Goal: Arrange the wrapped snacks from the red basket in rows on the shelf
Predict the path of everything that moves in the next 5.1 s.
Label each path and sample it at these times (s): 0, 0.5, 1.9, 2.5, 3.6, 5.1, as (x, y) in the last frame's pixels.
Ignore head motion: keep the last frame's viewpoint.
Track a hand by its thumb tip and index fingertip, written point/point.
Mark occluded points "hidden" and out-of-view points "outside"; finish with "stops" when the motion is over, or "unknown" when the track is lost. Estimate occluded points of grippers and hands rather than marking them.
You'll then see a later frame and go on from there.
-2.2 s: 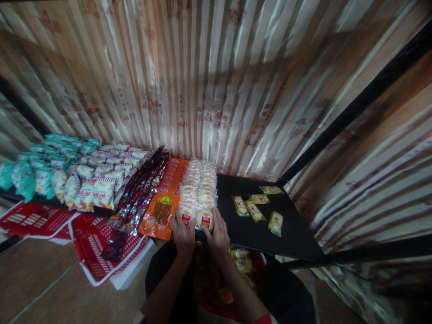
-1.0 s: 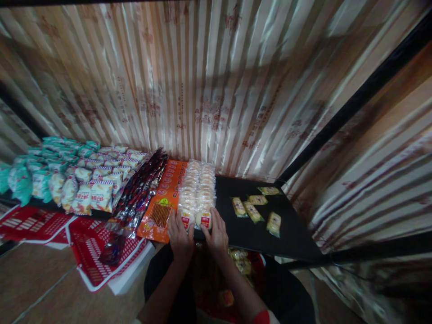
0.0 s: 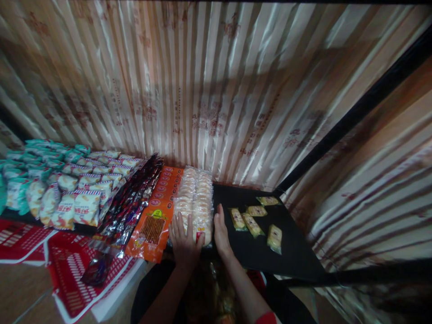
left hand: (200, 233)/(190, 217) (200, 234)/(193, 217) (199, 233)/(194, 216) (188, 236)/(182, 219) (168, 188)/(174, 185) unknown
right hand: (217, 216)/(220, 206) (221, 201)/(218, 196) (226, 181)/(217, 176) (215, 252)/(219, 237) (189, 242)/(185, 232) (187, 242)/(185, 229)

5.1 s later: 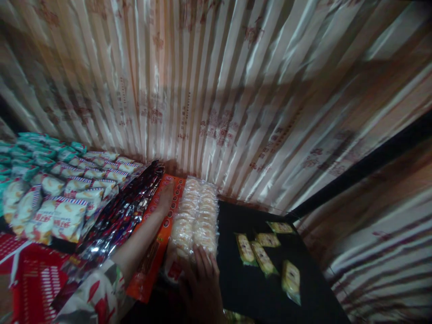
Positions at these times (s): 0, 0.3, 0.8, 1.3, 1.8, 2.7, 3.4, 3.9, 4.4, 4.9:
right hand: (182, 278)/(181, 260) (185, 279)/(181, 262) (209, 277)/(217, 257) (206, 270)/(217, 250) (207, 271)/(214, 251) (222, 250)/(223, 237) (225, 220)/(220, 212) (228, 206)/(220, 200) (225, 198)/(211, 193) (232, 204)/(223, 195)

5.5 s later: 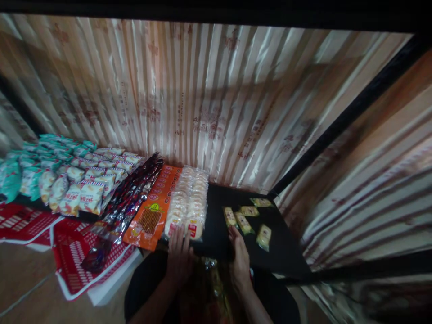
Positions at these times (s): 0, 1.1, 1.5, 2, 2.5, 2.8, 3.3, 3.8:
yellow wrapped snack with red label: hidden hidden hidden hidden (205, 296) (211, 290) (221, 283) (233, 272)
left hand: (189, 248)/(190, 233) (200, 303)/(201, 284) (200, 298)/(201, 286) (198, 301)/(199, 287) (198, 283)/(199, 279) (203, 279)/(203, 277) (216, 269)/(215, 276) (230, 281)/(227, 272)
right hand: (238, 238)/(232, 227) (217, 303)/(211, 291) (215, 303)/(207, 293) (213, 302)/(207, 294) (215, 295)/(212, 278) (220, 291)/(216, 275) (232, 287)/(227, 279) (238, 258)/(239, 245)

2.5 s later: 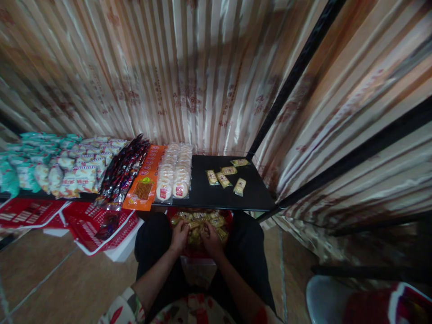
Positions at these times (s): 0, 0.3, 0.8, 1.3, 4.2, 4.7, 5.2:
yellow wrapped snack with red label: (195, 233) (198, 227) (203, 219) (210, 210) (197, 150) stops
left hand: (188, 226)/(190, 224) (191, 221)/(192, 221) (198, 211)/(200, 217) (209, 215)/(208, 212) unknown
right hand: (203, 232)/(201, 223) (205, 227)/(203, 219) (212, 220)/(210, 218) (214, 200)/(217, 193) (200, 154)/(199, 153) (210, 159)/(209, 156) (219, 176)/(214, 173)

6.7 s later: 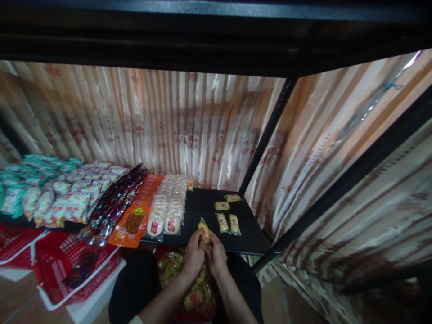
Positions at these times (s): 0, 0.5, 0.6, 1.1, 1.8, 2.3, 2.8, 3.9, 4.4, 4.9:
yellow wrapped snack with red label: (204, 232) (206, 229) (209, 225) (207, 216) (202, 193) (201, 185) (199, 183) stops
yellow wrapped snack with red label: (222, 222) (222, 222) (222, 222) (222, 222) (222, 222) (222, 222) (222, 222) (222, 222) (220, 215) (209, 223)
left hand: (201, 242)/(204, 231) (195, 238)/(199, 222) (195, 234)/(199, 217) (203, 219)/(206, 216) (200, 197)/(200, 198) (200, 189)/(200, 190) (199, 186)/(200, 189) (202, 194)/(203, 194) (217, 211)/(220, 214) (211, 228)/(211, 227)
right hand: (211, 235)/(208, 230) (212, 226)/(209, 224) (215, 222)/(211, 222) (210, 206)/(210, 212) (205, 198)/(205, 197) (204, 190)/(204, 189) (202, 189)/(201, 189) (204, 196)/(203, 191) (223, 211)/(222, 206) (214, 228)/(210, 223)

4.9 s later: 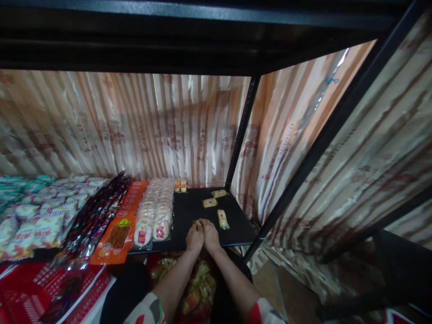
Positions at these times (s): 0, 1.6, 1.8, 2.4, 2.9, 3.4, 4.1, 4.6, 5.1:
yellow wrapped snack with red label: (198, 222) (204, 241) (203, 239) (193, 229) (193, 204) (194, 191) (192, 185) stops
right hand: (202, 227)/(198, 222) (205, 237)/(206, 237) (203, 233)/(206, 231) (193, 221)/(197, 220) (193, 210)/(192, 205) (196, 194)/(197, 191) (194, 189)/(195, 187) stops

